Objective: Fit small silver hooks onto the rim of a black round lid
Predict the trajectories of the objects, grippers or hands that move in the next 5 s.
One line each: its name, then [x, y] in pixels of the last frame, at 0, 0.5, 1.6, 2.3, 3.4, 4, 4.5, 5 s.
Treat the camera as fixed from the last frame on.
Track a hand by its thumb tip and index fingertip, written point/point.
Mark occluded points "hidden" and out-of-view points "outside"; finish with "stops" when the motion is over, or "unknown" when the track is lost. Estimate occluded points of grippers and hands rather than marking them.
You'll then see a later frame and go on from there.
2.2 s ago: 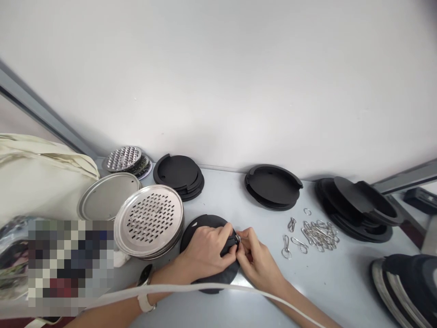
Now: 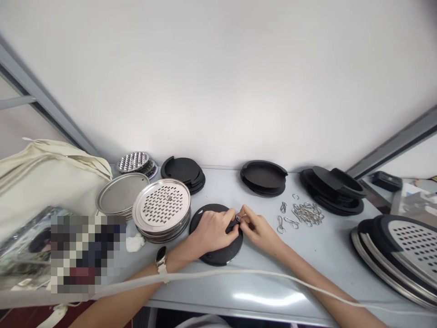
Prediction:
small silver hook: [238, 219] [241, 221] [244, 230] [244, 230] [247, 226] [244, 228] stops
left hand: [235, 227]/[232, 221] [236, 228]/[233, 222] [241, 237]/[250, 228] [242, 236]/[248, 229] [241, 236]/[247, 231] [241, 237]/[248, 233] [241, 237]/[250, 236] [243, 237]/[247, 233]
right hand: [242, 223]/[242, 223] [243, 229]/[240, 224] [247, 237]/[249, 242] [246, 234]/[247, 240] [250, 230]/[250, 235] [248, 233]/[248, 237] [247, 237]/[248, 238] [251, 234]/[251, 237]

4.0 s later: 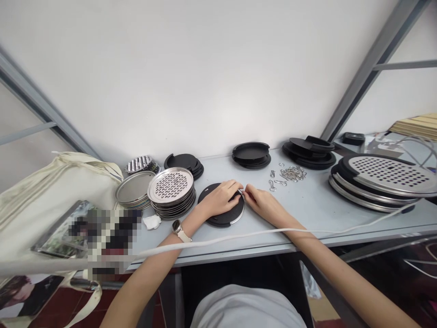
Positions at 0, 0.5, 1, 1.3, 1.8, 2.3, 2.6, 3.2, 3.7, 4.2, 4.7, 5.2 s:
left hand: [239, 196]/[245, 192] [239, 196]/[246, 193] [241, 195]/[244, 192] [241, 191]/[242, 191] [242, 193]/[242, 193] [237, 186]/[240, 187] [238, 188]/[241, 189] [232, 186]/[237, 184] [240, 196]/[240, 187] [240, 197]/[245, 190] [241, 198]/[244, 193] [241, 200]/[244, 195]

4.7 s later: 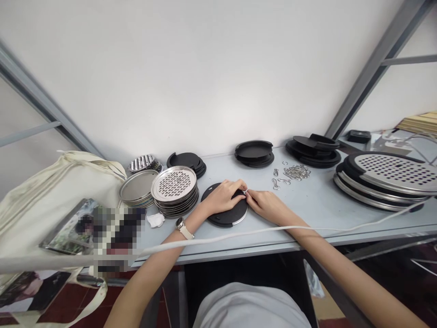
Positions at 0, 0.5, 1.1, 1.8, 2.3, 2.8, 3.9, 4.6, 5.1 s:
small silver hook: [246, 193] [246, 195] [247, 194] [247, 193] [247, 192] [252, 187] [248, 193] stops
left hand: [244, 196]/[248, 192] [245, 198]/[248, 193] [245, 198]/[250, 195] [245, 198]/[252, 197] [243, 196]/[248, 194] [242, 197]/[237, 194] [246, 202]/[247, 195] [245, 202]/[249, 194] [246, 202]/[252, 194]
right hand: [248, 196]/[250, 203] [248, 197]/[251, 205] [249, 196]/[249, 199] [249, 196]/[249, 200] [251, 193]/[255, 201] [255, 184]/[255, 191] [250, 197]/[255, 207] stops

